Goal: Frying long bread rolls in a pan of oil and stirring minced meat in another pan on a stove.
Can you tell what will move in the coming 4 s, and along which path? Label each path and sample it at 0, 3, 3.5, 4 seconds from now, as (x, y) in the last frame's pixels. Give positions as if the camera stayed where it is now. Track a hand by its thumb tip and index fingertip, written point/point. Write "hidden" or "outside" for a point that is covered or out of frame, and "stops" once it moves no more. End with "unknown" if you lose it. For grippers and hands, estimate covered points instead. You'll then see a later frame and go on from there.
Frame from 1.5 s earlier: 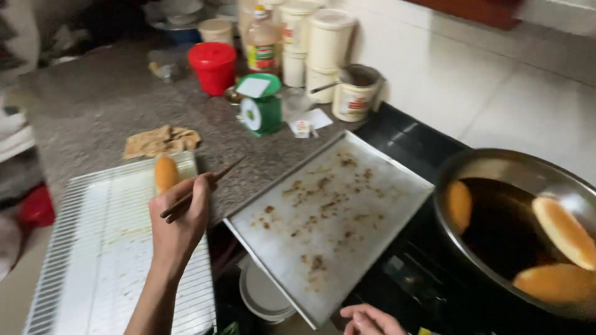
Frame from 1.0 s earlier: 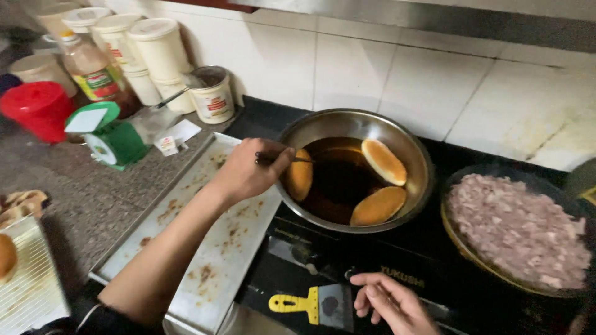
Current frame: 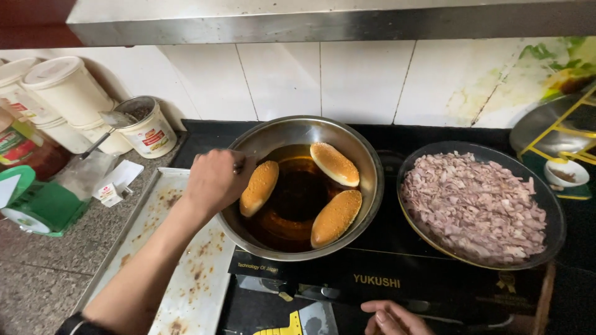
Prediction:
wooden chopsticks: (242, 165) (288, 150) stops
long golden bread roll: (259, 188) (284, 144) (293, 133) (297, 124)
left hand: (252, 157)/(238, 182) (295, 173)/(288, 171) (294, 171)/(295, 163) (285, 177)/(312, 155)

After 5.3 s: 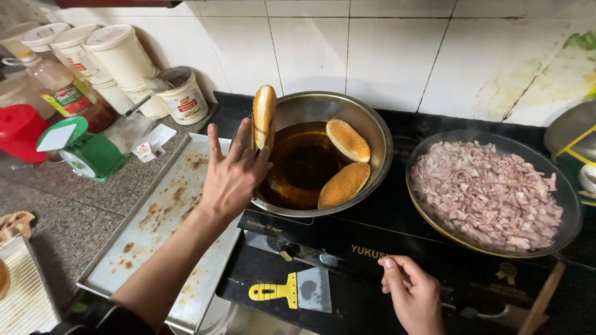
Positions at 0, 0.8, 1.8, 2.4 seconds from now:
wooden chopsticks: (254, 149) (252, 150) (251, 148) (60, 212)
long golden bread roll: (264, 116) (260, 119) (258, 118) (51, 154)
left hand: (269, 167)/(268, 141) (268, 171)/(266, 144) (267, 170)/(263, 147) (92, 221)/(78, 205)
right hand: (389, 264)/(380, 263) (390, 264)/(380, 265) (386, 263)/(376, 264) (304, 289)/(300, 294)

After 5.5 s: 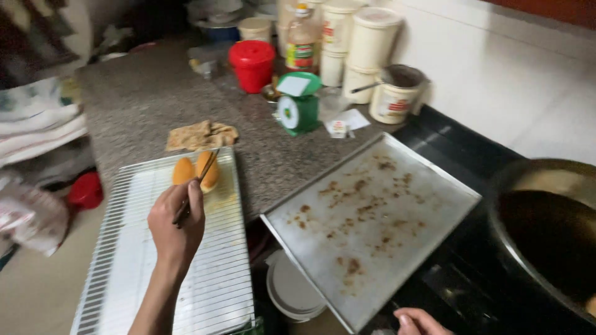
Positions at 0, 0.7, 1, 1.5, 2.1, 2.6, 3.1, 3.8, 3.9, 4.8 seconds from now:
wooden chopsticks: (197, 186) outside outside outside outside outside outside outside outside outside
long golden bread roll: outside outside outside outside outside outside (595, 214) outside outside outside
left hand: (196, 186)/(204, 193) outside outside outside outside outside outside outside outside outside

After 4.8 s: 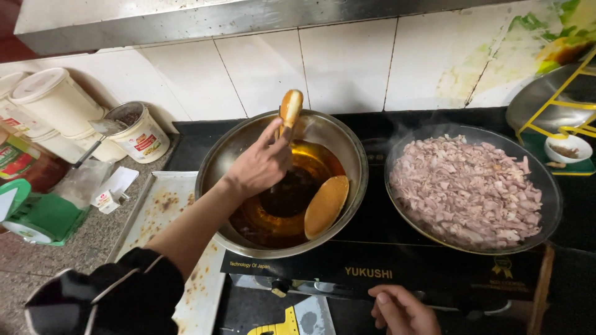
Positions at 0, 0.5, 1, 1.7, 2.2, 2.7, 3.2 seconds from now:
wooden chopsticks: (280, 135) (271, 158) (260, 179) (245, 188) (235, 193) (230, 190) (226, 192)
long golden bread roll: (290, 114) (273, 130) (259, 151) (242, 159) (230, 163) (227, 161) (222, 161)
left hand: (276, 159)/(283, 154) (264, 186)/(276, 162) (255, 207)/(264, 181) (243, 217)/(251, 188) (235, 221)/(238, 193) (235, 220)/(236, 191) (234, 219)/(231, 191)
right hand: (380, 294)/(369, 293) (367, 300)/(354, 302) (367, 308)/(353, 310) (359, 312)/(347, 316) (351, 310)/(340, 314) (350, 308)/(340, 311) (347, 308)/(336, 312)

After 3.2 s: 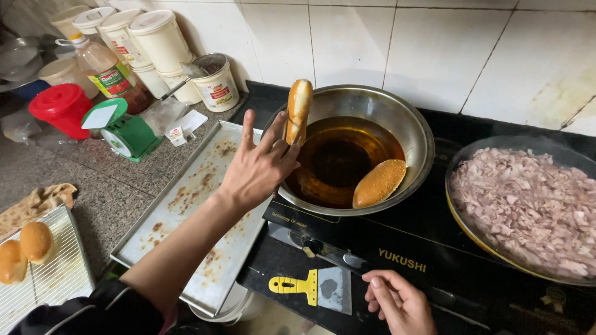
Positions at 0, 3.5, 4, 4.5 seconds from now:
wooden chopsticks: (294, 140) outside outside outside
long golden bread roll: (298, 112) outside stops
left hand: (295, 166)/(298, 140) outside outside outside/(15, 213)

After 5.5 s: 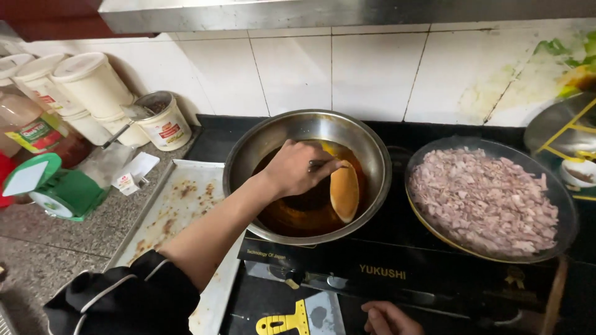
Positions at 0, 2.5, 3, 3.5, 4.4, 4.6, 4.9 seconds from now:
wooden chopsticks: (324, 165) (317, 138) (320, 133) (317, 150) (278, 173) (275, 172) (270, 171)
long golden bread roll: (345, 191) (328, 132) (336, 123) (326, 123) (283, 148) (280, 148) (274, 146)
left hand: (342, 165)/(337, 170) (306, 166)/(310, 158) (307, 162)/(314, 154) (314, 172)/(328, 147) (277, 192)/(290, 166) (277, 192)/(287, 167) (272, 192)/(281, 167)

